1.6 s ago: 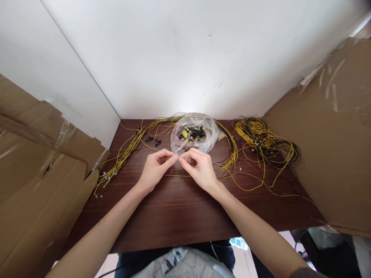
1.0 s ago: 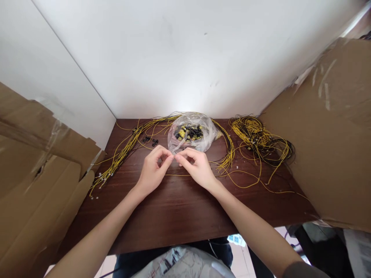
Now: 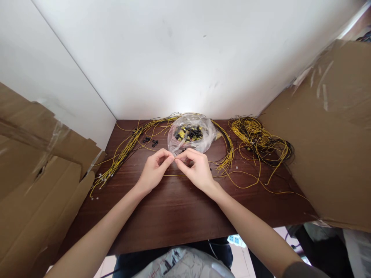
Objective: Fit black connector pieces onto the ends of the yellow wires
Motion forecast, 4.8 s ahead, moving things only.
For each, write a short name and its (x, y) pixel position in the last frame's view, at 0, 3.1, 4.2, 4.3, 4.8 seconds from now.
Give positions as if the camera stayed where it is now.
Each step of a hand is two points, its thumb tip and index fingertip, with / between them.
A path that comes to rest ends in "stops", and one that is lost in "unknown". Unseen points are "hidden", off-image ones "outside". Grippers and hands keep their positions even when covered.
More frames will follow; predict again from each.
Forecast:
yellow and black wire pair: (183, 176) (212, 177) (211, 190) (212, 192) (212, 193)
right hand: (178, 160)/(175, 162) (163, 175)/(161, 180) (149, 203)/(144, 207) (144, 211)/(138, 214) (133, 242)/(126, 247)

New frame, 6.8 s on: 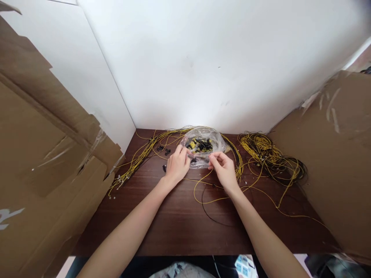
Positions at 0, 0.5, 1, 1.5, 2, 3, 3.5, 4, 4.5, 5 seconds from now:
yellow and black wire pair: (203, 203) (203, 207) (201, 207) (200, 208) (200, 209) (204, 215) (204, 214) (207, 213) stops
small black connector piece: hidden (195, 159) (194, 160) (199, 161) (201, 162) (203, 163) (202, 164) (203, 164) (205, 165) (203, 161)
left hand: (187, 156)/(190, 155) (193, 161)/(194, 159) (192, 163)/(193, 162) (198, 163)/(201, 162) (199, 163)/(203, 162) (201, 165)/(205, 163) (202, 166)/(205, 164) (203, 167)/(205, 164) (205, 168)/(207, 166) (202, 164)/(204, 163)
right hand: (210, 157)/(209, 159) (206, 158)/(206, 160) (203, 160)/(204, 163) (201, 163)/(202, 167) (202, 164)/(203, 168) (204, 165)/(205, 169) (204, 165)/(204, 169) (204, 164)/(209, 161) (206, 166)/(212, 163) (207, 159)/(205, 160)

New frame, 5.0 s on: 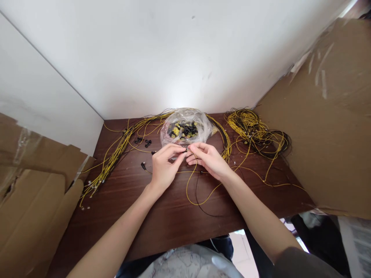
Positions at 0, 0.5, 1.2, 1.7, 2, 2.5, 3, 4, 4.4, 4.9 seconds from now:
left hand: (186, 154)/(188, 152) (186, 155)/(189, 153) (187, 157)/(191, 156) (187, 158)/(191, 157) (187, 158)/(191, 156) (187, 155)/(190, 154) (184, 153)/(185, 150) (186, 155)/(188, 152) (187, 156)/(188, 153) (184, 151)/(183, 147)
right hand: (190, 147)/(189, 149) (189, 152)/(191, 154) (190, 154)/(192, 155) (189, 155)/(191, 155) (189, 154)/(191, 156) (188, 153)/(190, 155) (187, 152)/(187, 151) (189, 152)/(192, 151) (187, 152)/(191, 151) (186, 151)/(187, 154)

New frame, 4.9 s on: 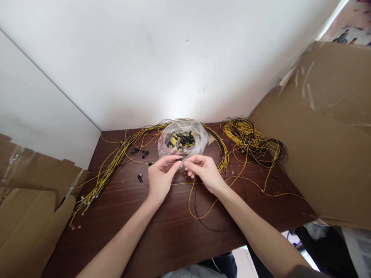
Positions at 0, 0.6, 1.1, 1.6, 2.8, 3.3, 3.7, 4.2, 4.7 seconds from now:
yellow and black wire pair: (198, 218) (198, 220) (198, 219) (199, 218) (201, 216) (199, 214) (197, 211) (197, 211) (196, 208)

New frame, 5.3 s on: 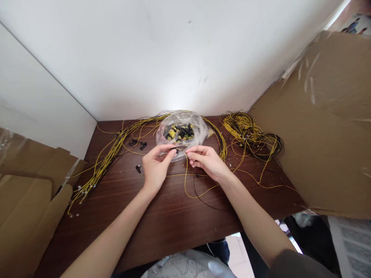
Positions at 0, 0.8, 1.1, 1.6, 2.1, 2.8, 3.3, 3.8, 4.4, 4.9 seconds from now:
yellow and black wire pair: (194, 197) (194, 200) (193, 202) (193, 205) (194, 210) (195, 177) (185, 151) (187, 153) (185, 153) (187, 146)
small black connector piece: (175, 149) (178, 151) (179, 151) (180, 151) (181, 151) (184, 153) (185, 151) (184, 152) (182, 152) (189, 146)
left hand: (176, 151)/(175, 147) (179, 153)/(179, 150) (180, 154)/(180, 151) (182, 155)/(180, 149) (181, 155)/(182, 155) (146, 134)/(144, 139) (136, 133)/(136, 135) (179, 159)/(183, 156) (172, 152)/(173, 153) (158, 144)/(158, 147)
right hand: (187, 155)/(186, 153) (187, 154)/(188, 155) (185, 155)/(187, 156) (184, 155)/(185, 156) (182, 157)/(181, 153) (184, 156)/(184, 157) (186, 153)/(185, 152) (185, 153)/(183, 152) (184, 155)/(182, 152) (191, 149)/(189, 147)

